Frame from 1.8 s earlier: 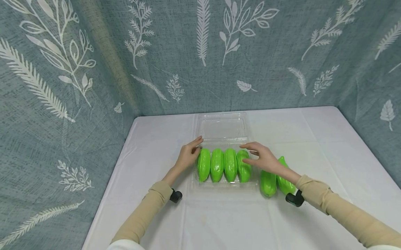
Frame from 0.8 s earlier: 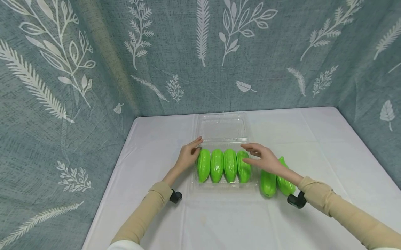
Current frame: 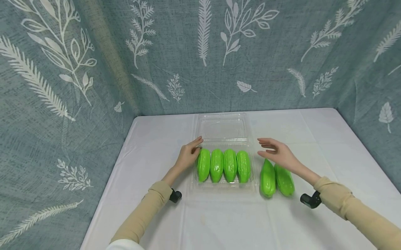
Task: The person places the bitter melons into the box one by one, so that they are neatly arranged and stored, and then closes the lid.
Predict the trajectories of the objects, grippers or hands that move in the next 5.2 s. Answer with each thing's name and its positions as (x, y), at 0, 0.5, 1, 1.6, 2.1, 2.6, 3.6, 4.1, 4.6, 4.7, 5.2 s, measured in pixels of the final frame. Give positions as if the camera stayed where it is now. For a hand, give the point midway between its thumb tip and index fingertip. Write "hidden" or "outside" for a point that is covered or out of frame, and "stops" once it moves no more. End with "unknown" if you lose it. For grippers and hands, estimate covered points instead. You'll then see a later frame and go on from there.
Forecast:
right hand: (249, 145) (264, 140) (279, 136) (278, 140) (271, 152) (269, 157) (266, 163) stops

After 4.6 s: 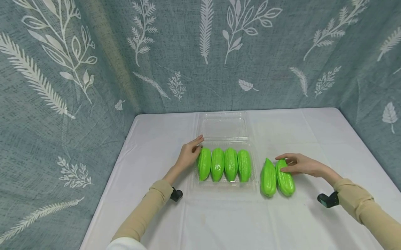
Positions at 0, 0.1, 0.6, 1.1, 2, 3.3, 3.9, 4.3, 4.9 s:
green bitter melon: (285, 178) (285, 177) (286, 174) (288, 164) (272, 157) (245, 158) (235, 158) (229, 158) (214, 160)

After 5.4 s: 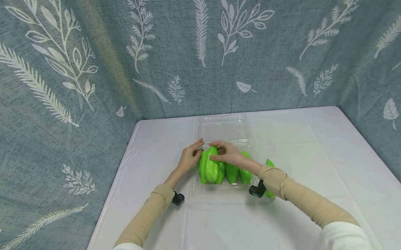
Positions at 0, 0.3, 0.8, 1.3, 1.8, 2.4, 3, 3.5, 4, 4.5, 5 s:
right hand: (202, 150) (200, 150) (201, 149) (207, 144) (217, 143) (242, 131) (257, 136) (255, 156) (254, 167) stops

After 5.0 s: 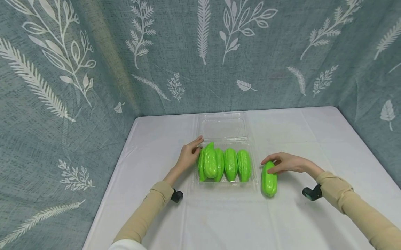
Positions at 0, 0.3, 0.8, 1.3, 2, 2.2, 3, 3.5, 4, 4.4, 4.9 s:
green bitter melon: (269, 178) (269, 179) (271, 169) (274, 157) (282, 139) (283, 139) (268, 140) (261, 142) (253, 146) (247, 148) (242, 154)
right hand: (254, 167) (254, 167) (259, 157) (264, 145) (275, 130) (275, 130) (261, 129) (253, 131) (244, 134) (236, 137) (230, 142)

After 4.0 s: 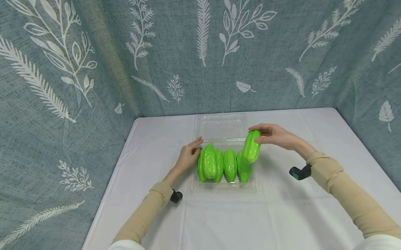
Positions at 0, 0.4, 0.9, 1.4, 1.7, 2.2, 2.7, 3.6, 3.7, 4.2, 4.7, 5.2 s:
green bitter melon: (252, 147) (246, 149) (242, 154) (238, 159) (237, 161) (238, 160) (238, 158) (241, 156) stops
left hand: (193, 144) (194, 143) (194, 143) (193, 143) (193, 144) (193, 144) (193, 143) (194, 142) (192, 139) (188, 132) (190, 134) (191, 130)
right hand: (243, 135) (236, 138) (229, 142) (227, 148) (226, 150) (225, 148) (227, 146) (234, 138) (237, 135) (241, 135) (239, 136) (243, 133)

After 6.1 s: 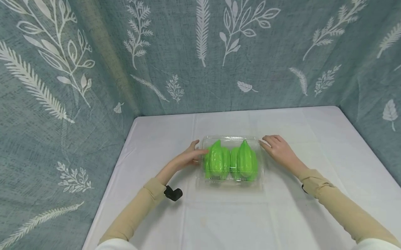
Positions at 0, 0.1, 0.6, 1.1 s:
clear plastic clamshell box: (231, 159) (232, 158) (233, 146) (232, 147)
left hand: (195, 144) (196, 144) (196, 132) (195, 158)
right hand: (253, 142) (253, 142) (256, 145) (253, 165)

